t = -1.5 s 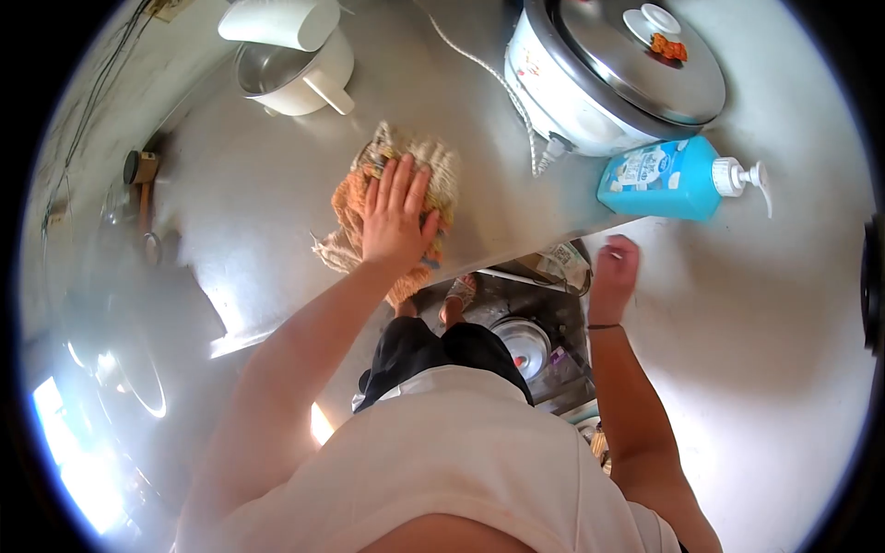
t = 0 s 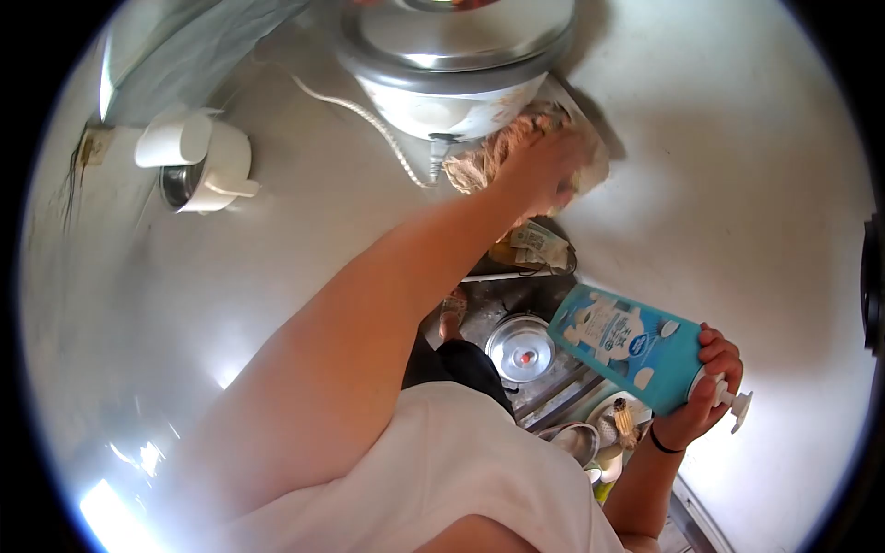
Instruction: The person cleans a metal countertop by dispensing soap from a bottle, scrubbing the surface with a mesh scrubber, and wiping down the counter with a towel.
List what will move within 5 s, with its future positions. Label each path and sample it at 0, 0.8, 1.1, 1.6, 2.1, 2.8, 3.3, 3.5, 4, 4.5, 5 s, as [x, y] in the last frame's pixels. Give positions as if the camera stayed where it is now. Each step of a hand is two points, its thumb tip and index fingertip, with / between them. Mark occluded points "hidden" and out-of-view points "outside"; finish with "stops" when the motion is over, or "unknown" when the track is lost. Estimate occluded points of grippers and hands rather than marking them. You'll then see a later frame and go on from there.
orange and beige towel: [526, 155] [255, 371] [250, 373] [253, 368] [258, 367] [303, 347] [406, 205] [408, 105] [417, 76] [474, 51] [425, 93]
blue pump soap bottle: [633, 348] [273, 300] [232, 293] [231, 281] stops
white rice cooker with steel lid: [449, 62] [449, 62] [449, 62] [449, 62] [423, 38] [284, 43] stops
left hand: [566, 183]/[583, 146] [288, 378]/[266, 351] [276, 380]/[250, 358] [279, 373]/[251, 351] [280, 368]/[252, 350] [334, 357]/[311, 336] [438, 193]/[435, 150] [442, 90]/[434, 56] [450, 68]/[440, 39] [516, 43]/[513, 15] [465, 90]/[464, 56]
right hand: [707, 378]/[704, 367] [216, 317]/[215, 300] [174, 319]/[169, 281] [573, 132]/[569, 128] [521, 66]/[527, 62] [373, 140]/[366, 116] [544, 148]/[533, 132] [546, 148]/[535, 132] stops

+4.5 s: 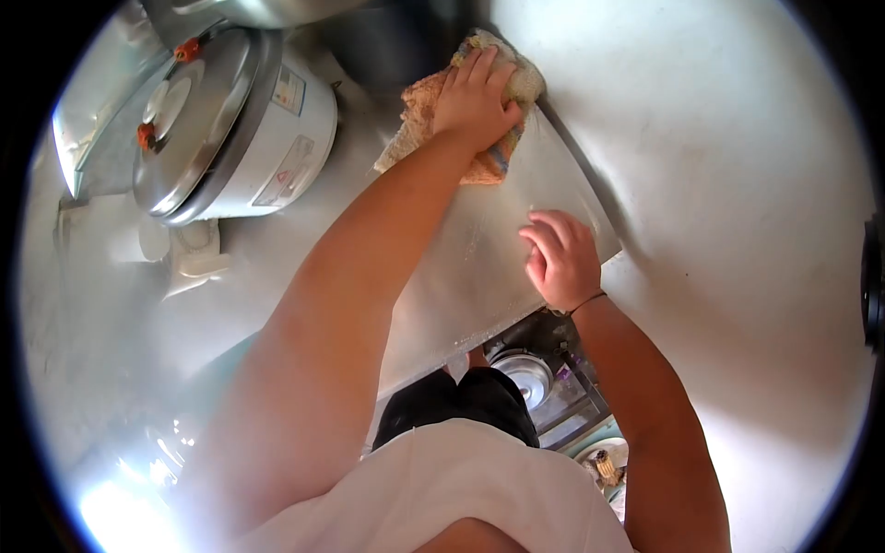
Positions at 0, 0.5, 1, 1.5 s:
orange and beige towel: [463, 111] [403, 174] [387, 156] [551, 238]
left hand: [513, 99]/[512, 61] [450, 170]/[448, 126] [419, 114]/[388, 84] [600, 268]/[617, 234]
right hand: [539, 248]/[528, 230] [541, 248]/[529, 236] [542, 248]/[534, 238] [541, 392]/[534, 398]

